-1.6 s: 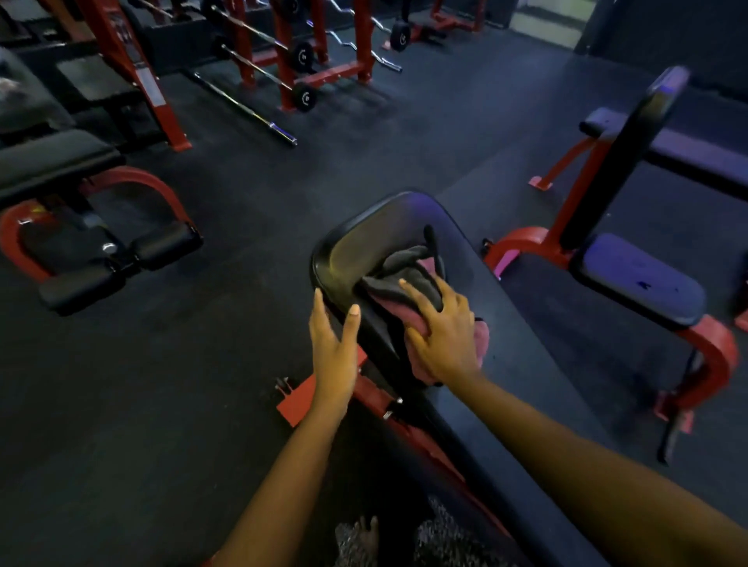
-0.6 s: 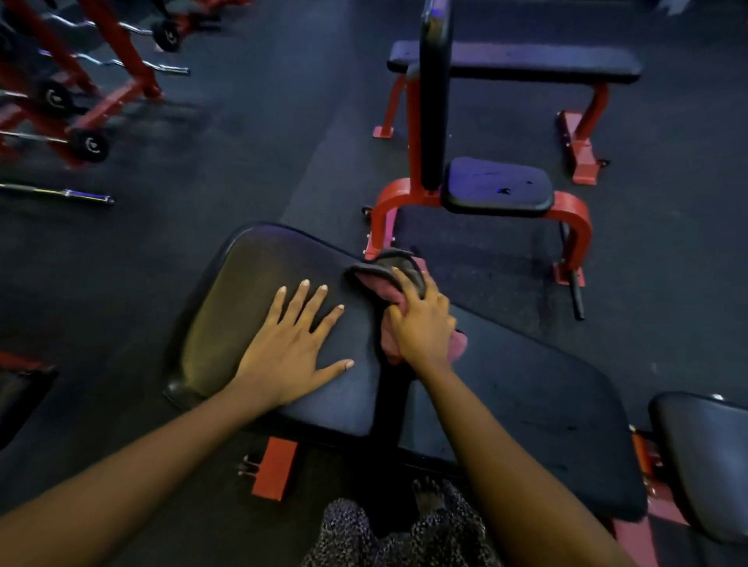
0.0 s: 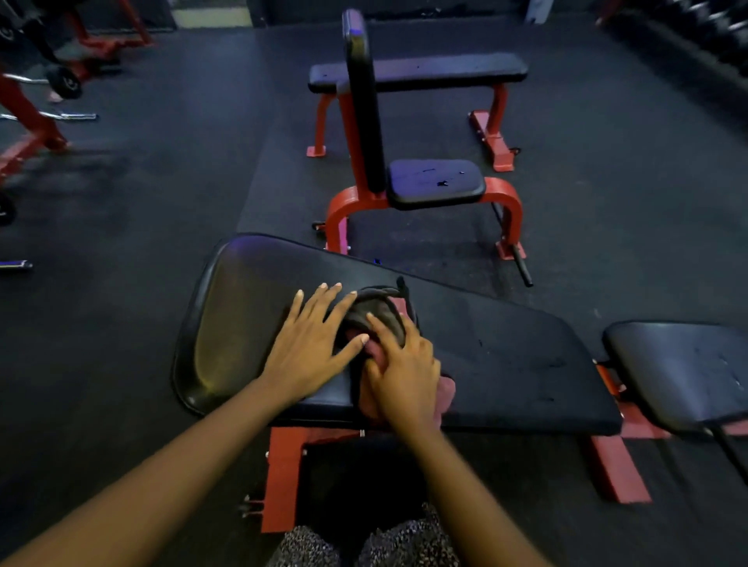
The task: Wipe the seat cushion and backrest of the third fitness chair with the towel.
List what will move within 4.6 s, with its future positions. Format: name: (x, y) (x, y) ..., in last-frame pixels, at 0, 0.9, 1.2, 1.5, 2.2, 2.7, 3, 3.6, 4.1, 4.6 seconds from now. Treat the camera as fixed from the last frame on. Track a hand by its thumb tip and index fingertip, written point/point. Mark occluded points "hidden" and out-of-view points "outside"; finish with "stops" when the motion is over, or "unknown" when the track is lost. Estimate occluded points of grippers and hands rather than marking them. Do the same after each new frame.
pink and grey towel: (394, 348) (541, 383) (516, 331) (513, 322) (579, 359) (611, 390) (620, 378) (602, 373) (631, 422) (598, 440)
left hand: (369, 340)/(356, 291) (450, 374)/(440, 332) (463, 356)/(450, 318) (489, 359)/(476, 338) (525, 359)/(512, 342) (583, 359)/(574, 341) (569, 373)/(560, 354) (567, 374)/(565, 352) (572, 372)/(566, 352) (556, 389)/(554, 375)
right hand: (371, 352)/(373, 313) (540, 370)/(544, 348) (502, 326)/(503, 296) (504, 320)/(510, 296) (564, 357)/(571, 333) (606, 385)/(614, 371) (617, 365)/(616, 350) (604, 371)/(603, 358) (631, 419)/(631, 422) (592, 440)/(601, 431)

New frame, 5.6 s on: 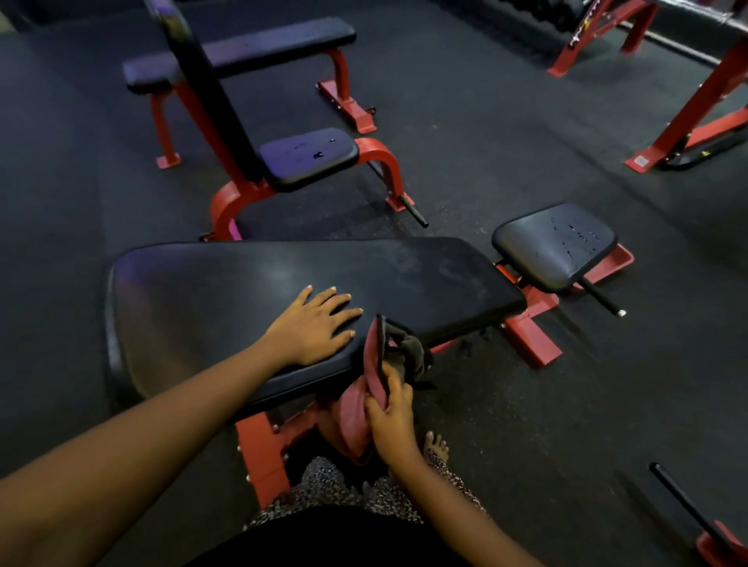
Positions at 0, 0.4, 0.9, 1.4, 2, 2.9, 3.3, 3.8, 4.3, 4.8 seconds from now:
pink and grey towel: (374, 386) (393, 328) (349, 345) (210, 383) (128, 348) (228, 245) (322, 245) (393, 243) (430, 238) (457, 244)
left hand: (354, 329)/(361, 304) (317, 368)/(323, 350) (209, 435)/(232, 391) (186, 502)/(204, 442) (18, 447)/(18, 451) (180, 280)/(107, 275) (326, 265)/(297, 269) (412, 251)/(394, 232) (427, 251)/(413, 240) (480, 250)/(470, 236)
right hand: (364, 398)/(375, 360) (415, 364)/(386, 336) (369, 383)/(340, 379) (247, 422)/(221, 436) (109, 391)/(78, 389) (191, 234)/(184, 235) (303, 234)/(297, 234) (384, 232)/(378, 231) (416, 231)/(411, 232) (451, 236)/(447, 235)

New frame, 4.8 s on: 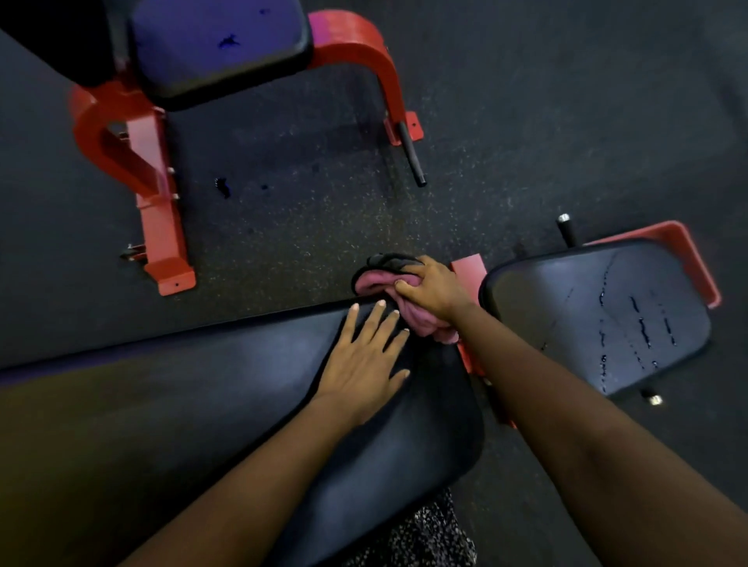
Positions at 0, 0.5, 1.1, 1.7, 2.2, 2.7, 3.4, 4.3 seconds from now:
pink and grey towel: (407, 297) (471, 375) (545, 302) (557, 283) (650, 262) (675, 327) (653, 360) (645, 245)
left hand: (416, 366)/(414, 317) (429, 394)/(416, 349) (476, 365)/(465, 321) (494, 348)/(482, 310) (588, 307)/(588, 272) (584, 303)/(588, 272) (621, 315)/(620, 284) (625, 315)/(632, 282)
right hand: (398, 284)/(400, 270) (469, 367)/(476, 352) (520, 314)/(521, 286) (532, 294)/(528, 277) (634, 264)/(637, 243) (663, 327)/(664, 297) (626, 374)/(621, 352) (640, 232)/(634, 217)

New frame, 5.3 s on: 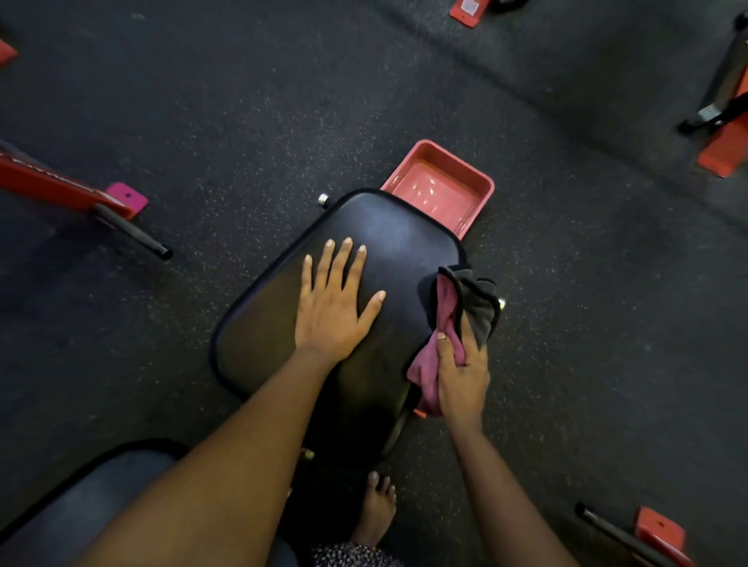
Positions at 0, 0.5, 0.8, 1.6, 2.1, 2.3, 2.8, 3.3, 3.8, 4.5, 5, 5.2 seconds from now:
pink and grey towel: (451, 333) (397, 447) (349, 479) (318, 440) (245, 382) (221, 362) (233, 298) (252, 268) (335, 196) (476, 258) (650, 244) outside
left hand: (378, 291)/(358, 247) outside/(192, 515) outside/(168, 541) outside/(160, 531) outside/(157, 542) (156, 557)/(136, 522) (223, 351)/(195, 372) (231, 344)/(198, 371) (392, 251)/(350, 238) (397, 254)/(352, 236) (532, 362)/(491, 348) (607, 428)/(555, 406)
right hand: (441, 334)/(460, 309) (379, 454)/(408, 416) (327, 499)/(362, 461) (332, 521)/(323, 502) (278, 436)/(267, 416) (212, 414)/(202, 388) (219, 308)/(206, 310) (229, 299)/(210, 282) (310, 215)/(297, 203) (466, 244)/(461, 234) (641, 250)/(602, 222) (744, 285)/(704, 250)

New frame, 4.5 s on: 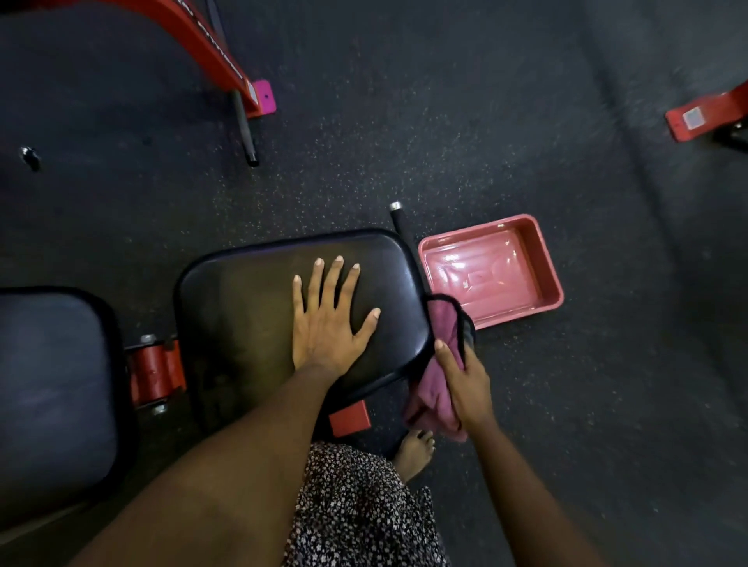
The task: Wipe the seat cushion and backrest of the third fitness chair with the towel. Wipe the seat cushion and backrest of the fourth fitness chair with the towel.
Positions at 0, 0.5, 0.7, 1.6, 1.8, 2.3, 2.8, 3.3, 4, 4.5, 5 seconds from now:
pink and grey towel: (442, 365) (574, 498) outside outside outside outside outside outside outside outside outside
left hand: (371, 311)/(351, 268) (359, 498)/(350, 455) outside/(339, 550) outside outside outside outside outside outside outside outside
right hand: (440, 348)/(450, 334) (558, 495)/(548, 439) outside/(613, 552) outside outside outside outside outside outside outside outside

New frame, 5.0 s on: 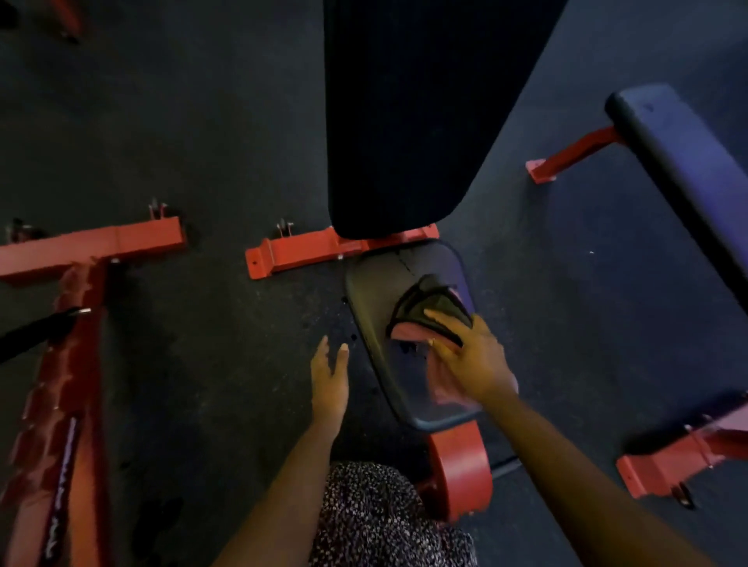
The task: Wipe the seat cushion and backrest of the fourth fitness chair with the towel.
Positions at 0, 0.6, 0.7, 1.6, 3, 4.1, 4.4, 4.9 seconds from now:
pink and grey towel: (438, 337) (386, 291) (388, 289) (436, 302) (488, 289) (497, 387) (471, 418) (408, 417)
left hand: (345, 341)/(327, 332) (365, 299)/(353, 294) (365, 301)/(350, 295) (375, 315)/(350, 306) (445, 327)/(439, 299) (447, 332)/(439, 299) (426, 345)/(438, 323) (406, 347)/(426, 323)
right hand: (429, 332)/(427, 302) (361, 308)/(357, 279) (364, 301)/(361, 277) (414, 309)/(412, 281) (483, 278)/(484, 255) (497, 378)/(521, 362) (469, 412)/(501, 408) (415, 415)/(440, 437)

